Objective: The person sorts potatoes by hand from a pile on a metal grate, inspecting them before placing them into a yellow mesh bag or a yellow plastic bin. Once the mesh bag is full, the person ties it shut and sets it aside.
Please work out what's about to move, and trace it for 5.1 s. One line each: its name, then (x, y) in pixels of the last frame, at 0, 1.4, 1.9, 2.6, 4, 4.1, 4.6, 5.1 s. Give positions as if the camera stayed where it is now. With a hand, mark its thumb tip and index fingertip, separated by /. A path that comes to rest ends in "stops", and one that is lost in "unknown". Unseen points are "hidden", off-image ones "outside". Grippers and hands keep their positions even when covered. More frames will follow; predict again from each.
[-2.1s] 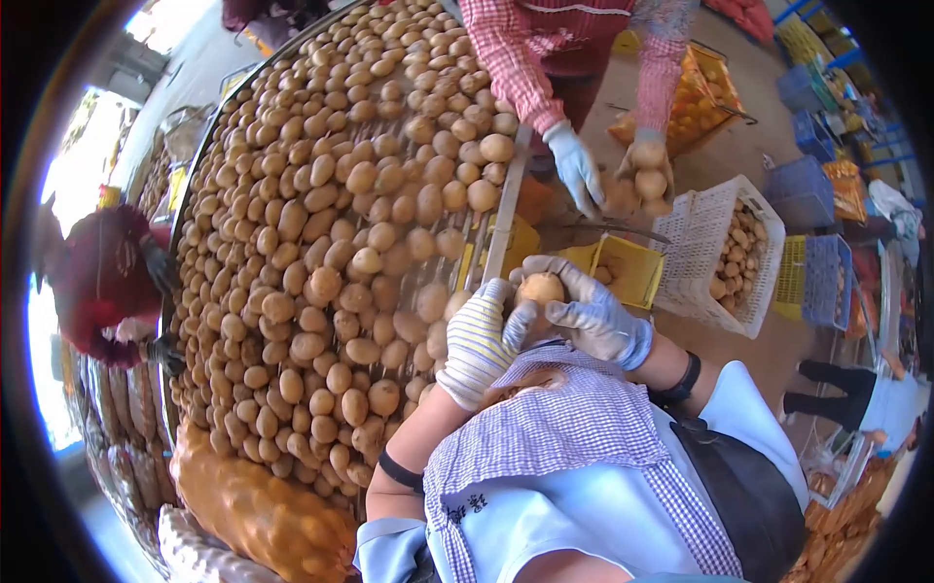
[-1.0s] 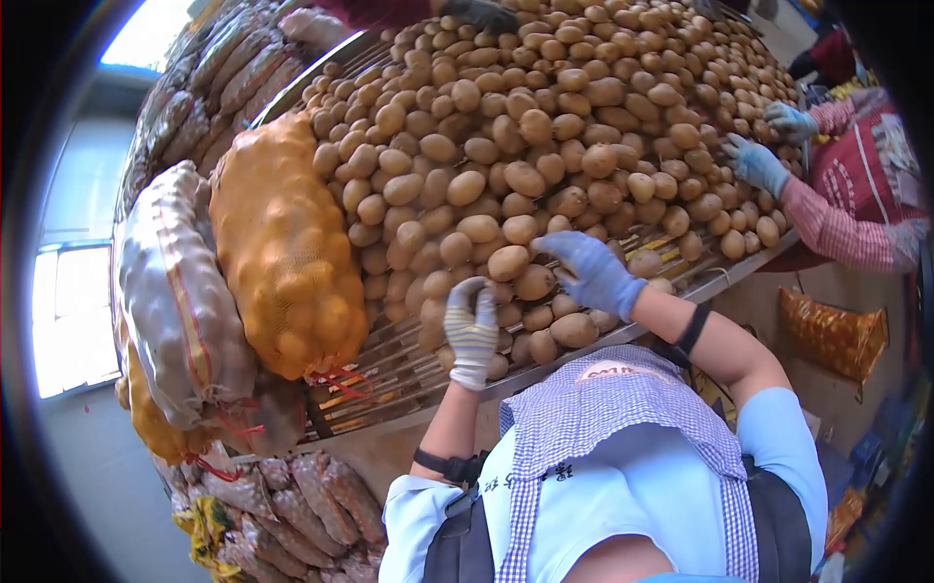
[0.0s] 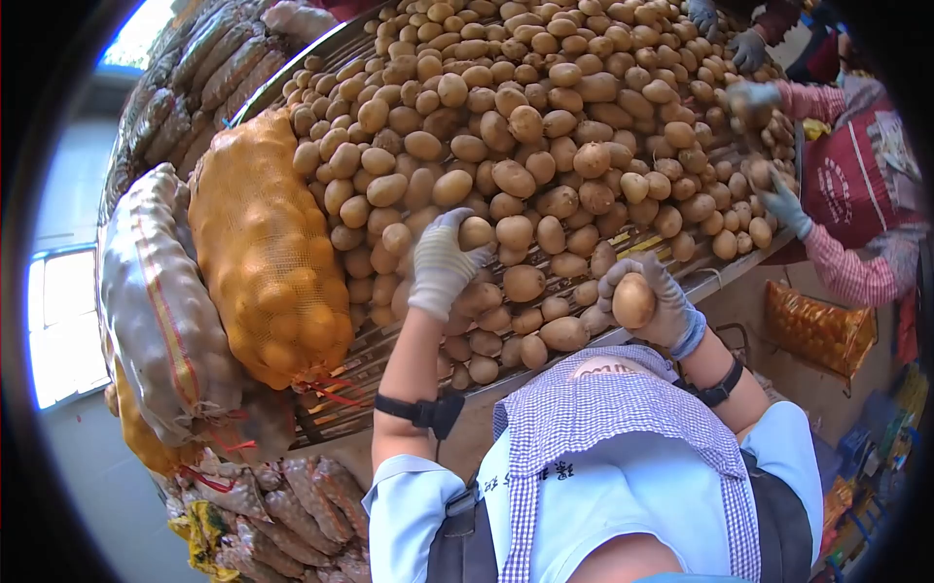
oval brown potato: (633, 300) (699, 358) (744, 391) hidden hidden hidden hidden hidden
large round potato: (476, 233) (658, 314) (723, 354) (729, 367) (723, 386) (724, 388) (736, 400) hidden
left hand: (490, 247)/(471, 209) (649, 327)/(664, 272) (733, 342)/(726, 327) (730, 383)/(733, 345) (719, 382)/(727, 368) (723, 384)/(727, 368) (744, 380)/(740, 377) (727, 377)/(724, 375)
right hand: (653, 260)/(613, 277) (710, 317)/(673, 321) (742, 398)/(754, 376) (706, 395)/(728, 333) (698, 414)/(723, 353) (698, 414)/(724, 354) (714, 410)/(750, 381) (769, 455)/(766, 450)

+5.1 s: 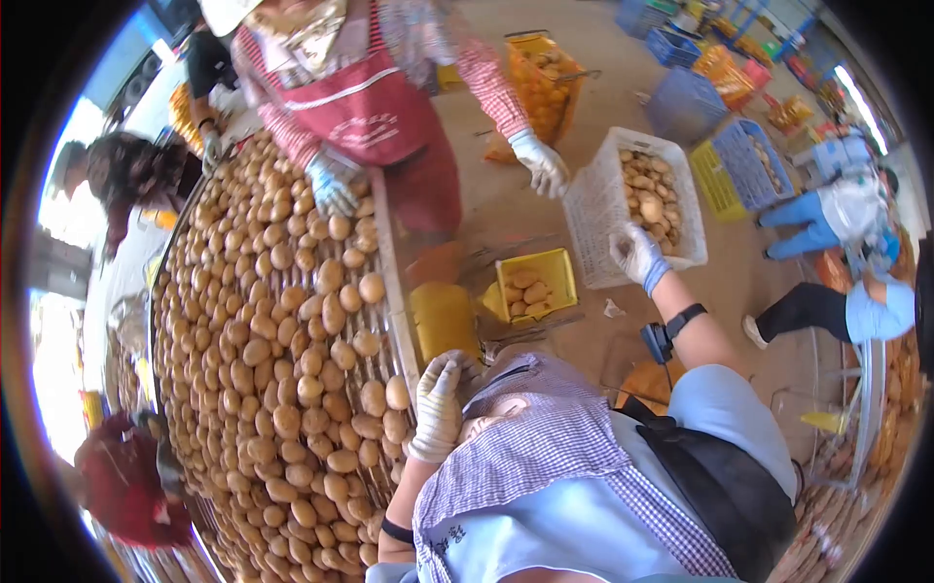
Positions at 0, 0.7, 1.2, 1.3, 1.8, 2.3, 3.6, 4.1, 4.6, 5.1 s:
long narrow potato: hidden hidden hidden hidden hidden (426, 574) (438, 401) (468, 385) (441, 367) (547, 304)
large oval potato: hidden hidden hidden hidden hidden hidden (382, 418) (413, 368) (497, 329) (497, 335)
left hand: (453, 362)/(460, 355) (403, 551)/(398, 549) (415, 562)/(404, 570) (401, 557)/(389, 563) (391, 541)/(375, 548) outside/(409, 569) (406, 431)/(354, 403) (359, 378)/(386, 347) (405, 349)/(433, 339) (477, 340)/(489, 310)
right hand: (623, 223)/(618, 226) (391, 514)/(364, 518) (384, 517)/(368, 523) (380, 498)/(365, 506) (355, 415)/(332, 413) (355, 513)/(342, 532) (385, 379)/(393, 414) (426, 353)/(418, 359) (514, 309)/(488, 298) (555, 290)/(537, 281)

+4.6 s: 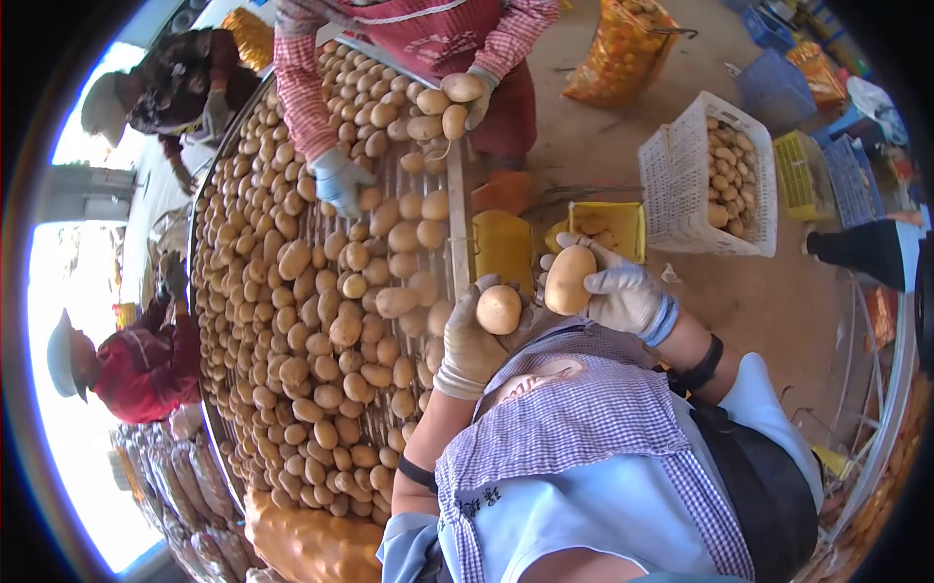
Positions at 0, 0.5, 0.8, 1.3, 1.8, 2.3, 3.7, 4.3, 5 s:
long narrow potato: (499, 309) (624, 263) (642, 264) (673, 266) (641, 246) hidden hidden hidden hidden
large oval potato: (569, 280) (567, 287) (582, 268) (639, 263) hidden hidden hidden hidden hidden
yellow mesh bag of potatoes: (604, 232) (604, 232) (604, 232) (604, 232) (604, 232) (604, 232) (601, 231) (599, 207) (606, 203)
left hand: (463, 284)/(495, 277) (546, 288)/(562, 257) (580, 290)/(575, 244) (529, 277)/(529, 255) (483, 322)/(483, 305) (498, 351)/(497, 335) (548, 268)/(551, 251) (543, 329)/(532, 325) (534, 154)/(532, 165)
right hand: (593, 263)/(564, 244) (637, 251)/(617, 235) (643, 254)/(620, 242) (692, 246)/(657, 245) (640, 222)/(635, 227) (631, 266)/(641, 258) (627, 245)/(636, 249) (631, 214)/(644, 229) (632, 213)/(645, 234)

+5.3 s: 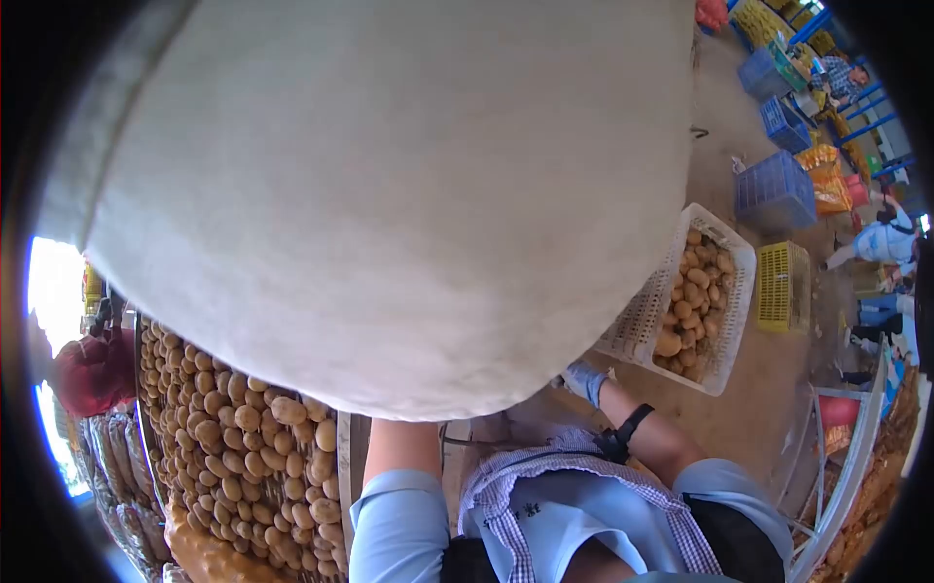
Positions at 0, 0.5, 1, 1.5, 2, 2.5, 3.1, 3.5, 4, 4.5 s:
yellow mesh bag of potatoes: (537, 346) (538, 367) (547, 379) (517, 349) (505, 292) (465, 160) (391, 73) stops
empty yellow mesh bag: hidden hidden hidden hidden hidden hidden hidden hidden (428, 335) (415, 378)
left hand: (444, 268)/(440, 271) (516, 347)/(495, 347) (495, 389)/(504, 391) (483, 377)/(488, 396) (471, 262)/(480, 285) outside (322, 387)/(312, 385) (365, 446)/(346, 450) (367, 450)/(335, 439) (365, 449)/(335, 444)
right hand: (544, 364)/(549, 377) (545, 385)/(551, 404) (584, 385)/(586, 403) (611, 339)/(612, 355) (625, 263)/(624, 290) (756, 131)/(727, 201) (448, 273)/(443, 287) (467, 389)/(470, 388) (418, 373)/(423, 361) (405, 366)/(398, 358)

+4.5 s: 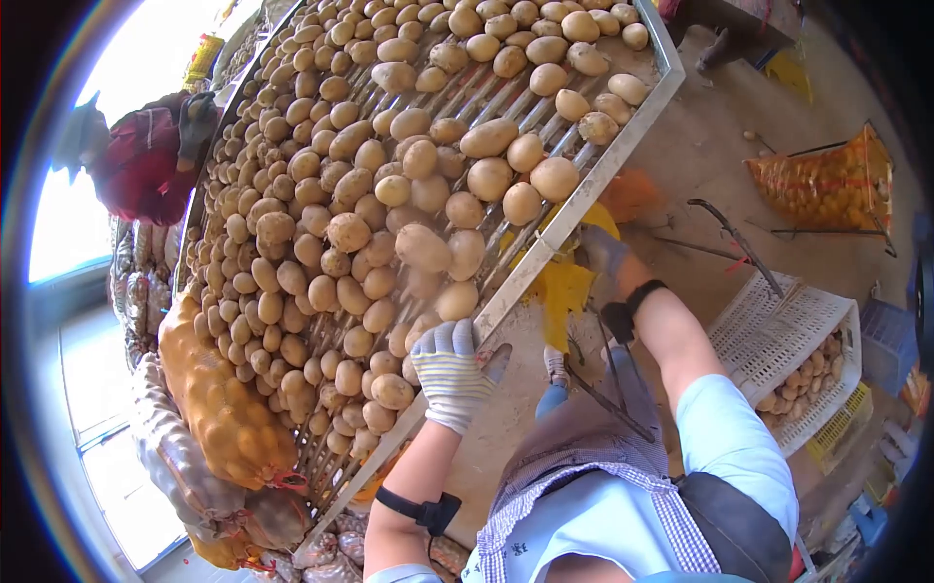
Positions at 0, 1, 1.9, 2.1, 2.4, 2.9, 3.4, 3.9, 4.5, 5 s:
empty yellow mesh bag: (566, 284) (585, 287) (692, 457) (698, 442) (707, 420) (683, 437) (714, 453) (707, 440) (685, 354) (695, 387)
left hand: (501, 347)/(472, 326) (561, 307)/(551, 296) (546, 341)/(541, 326) (540, 312)/(531, 296) (524, 326)/(512, 315) (497, 323)/(503, 321) (545, 363)/(539, 347) (659, 472)/(679, 458) (679, 410)/(686, 402) (691, 421)/(685, 411)
right hand: (564, 266)/(561, 253) (610, 264)/(601, 259) (720, 441)/(719, 440) (727, 435)/(725, 432) (726, 448)/(725, 447) (725, 454)/(725, 448) (755, 489)/(759, 467) (762, 495)/(760, 471) (676, 431)/(691, 399) (664, 435)/(668, 422)

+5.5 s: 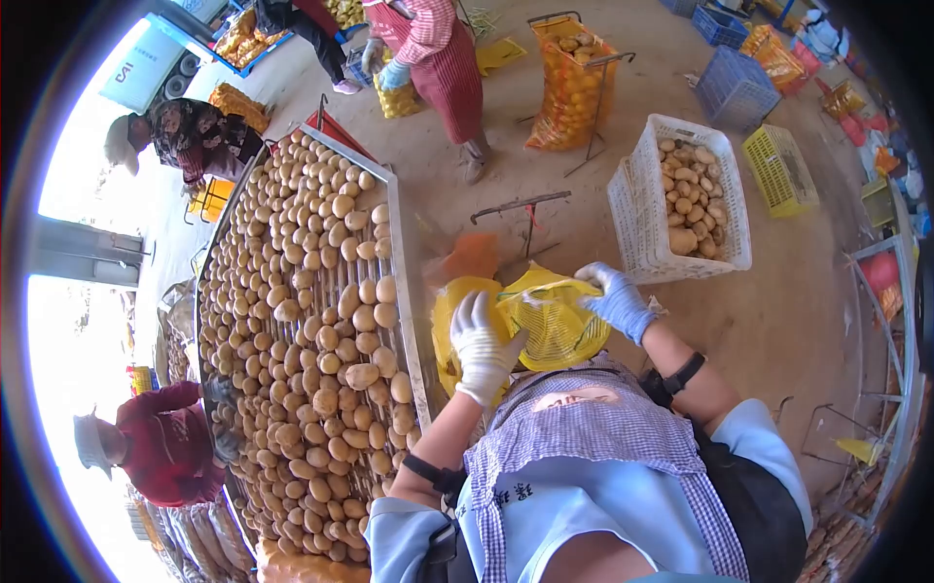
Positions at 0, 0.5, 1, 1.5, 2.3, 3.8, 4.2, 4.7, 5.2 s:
empty yellow mesh bag: (552, 319) (537, 266) (534, 222) (537, 218) (535, 249) (541, 297) (541, 297) hidden hidden
left hand: (517, 328)/(487, 294) (490, 278)/(488, 268) (492, 228)/(489, 224) (492, 226)/(492, 224) (497, 277)/(488, 271) (503, 382)/(495, 372) (458, 494)/(452, 486) (432, 517)/(389, 529) (376, 458)/(342, 474)
right hand: (580, 294)/(583, 272) (596, 251)/(589, 246) (579, 210)/(574, 203) (573, 203)/(564, 188) (581, 251)/(588, 241) (565, 301)/(563, 277) (447, 436)/(422, 421) (374, 433)/(330, 429) (351, 375)/(305, 370)

